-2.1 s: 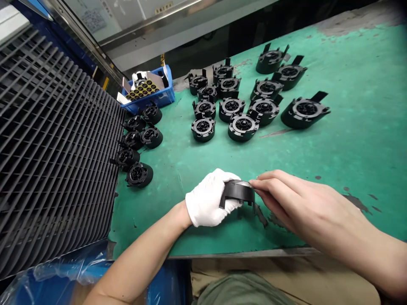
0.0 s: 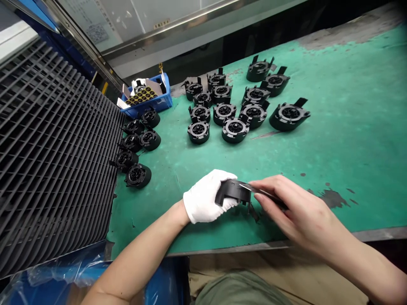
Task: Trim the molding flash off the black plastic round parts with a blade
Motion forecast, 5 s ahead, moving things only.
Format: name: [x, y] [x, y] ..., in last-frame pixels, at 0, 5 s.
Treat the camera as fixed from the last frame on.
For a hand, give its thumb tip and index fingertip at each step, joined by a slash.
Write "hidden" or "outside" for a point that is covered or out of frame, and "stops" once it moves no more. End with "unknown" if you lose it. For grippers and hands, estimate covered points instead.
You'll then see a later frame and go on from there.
black round plastic part: [234, 192] [149, 159]
black round plastic part: [198, 132] [246, 190]
slim trimming blade: [258, 191] [320, 243]
left hand: [239, 203]/[236, 189] [245, 215]/[246, 168]
right hand: [258, 195]/[250, 189] [319, 253]/[295, 234]

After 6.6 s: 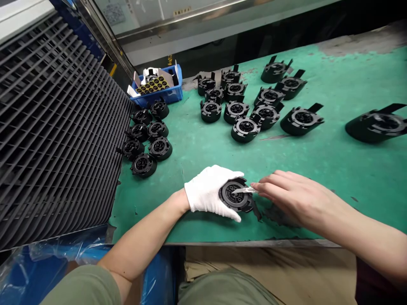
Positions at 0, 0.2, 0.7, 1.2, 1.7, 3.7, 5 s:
black round plastic part: [236, 195] [236, 195] [236, 195] [237, 195] [237, 195] [243, 199] [243, 199]
slim trimming blade: [254, 190] [253, 192] [257, 190] [255, 192] [256, 196] [267, 209] [263, 191]
left hand: [244, 227]/[245, 179] [245, 228]/[245, 180] [247, 229]/[244, 182] [247, 227]/[245, 182] [245, 229]/[245, 183] [251, 226]/[244, 190] [250, 224]/[241, 193]
right hand: [262, 196]/[251, 192] [270, 194]/[252, 193] [271, 195]/[258, 191] [268, 200]/[256, 196] [281, 197]/[255, 195] [294, 211]/[268, 205] [288, 187]/[267, 193]

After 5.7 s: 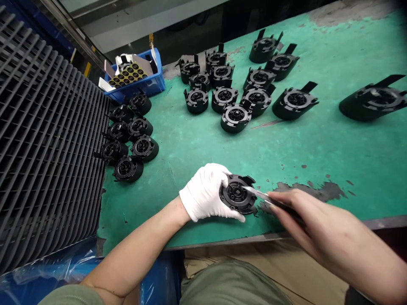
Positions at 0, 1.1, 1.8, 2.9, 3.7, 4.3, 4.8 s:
black round plastic part: [238, 194] [237, 192] [239, 199] [234, 201] stops
slim trimming blade: [267, 198] [261, 211] [280, 197] [261, 179] [250, 182] [244, 181] [244, 179]
left hand: [248, 227]/[224, 186] [249, 224]/[235, 176] [233, 188]/[238, 171] [241, 236]/[242, 178] [239, 230]/[234, 197] [240, 228]/[234, 195] [238, 224]/[234, 194]
right hand: [274, 209]/[269, 201] [262, 220]/[250, 208] [284, 205]/[273, 191] [277, 185]/[259, 176] [271, 174]/[246, 180] [260, 170]/[243, 180] [258, 167]/[243, 179]

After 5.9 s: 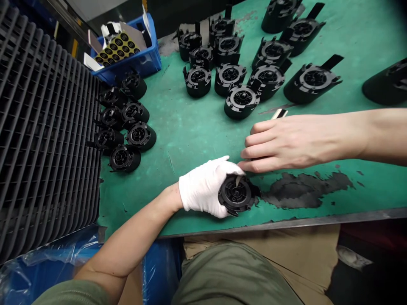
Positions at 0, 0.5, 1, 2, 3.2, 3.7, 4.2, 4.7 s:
slim trimming blade: [243, 172] [247, 172] [248, 174] [267, 176] [258, 185] [259, 183] stops
left hand: [232, 211]/[243, 176] [233, 212]/[237, 191] [232, 211]/[242, 188] [242, 217]/[244, 176] [251, 218]/[242, 179] [247, 217]/[248, 177] [246, 217]/[247, 172] [247, 214]/[248, 174]
right hand: [256, 162]/[242, 173] [258, 163]/[248, 175] [265, 165]/[250, 175] [292, 182]/[267, 174] [296, 201]/[259, 183] [292, 199]/[257, 180] [286, 196]/[258, 184] [283, 193]/[259, 181]

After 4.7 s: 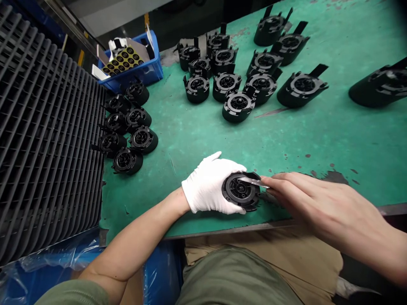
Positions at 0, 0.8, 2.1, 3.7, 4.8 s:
slim trimming blade: [259, 182] [260, 183] [287, 171] hidden hidden
left hand: [247, 214]/[247, 175] [250, 215]/[247, 176] [250, 207]/[247, 167] [265, 220]/[249, 164] [256, 215]/[257, 168]
right hand: [280, 192]/[257, 181] [291, 191]/[263, 181] [290, 176]/[285, 173] unknown

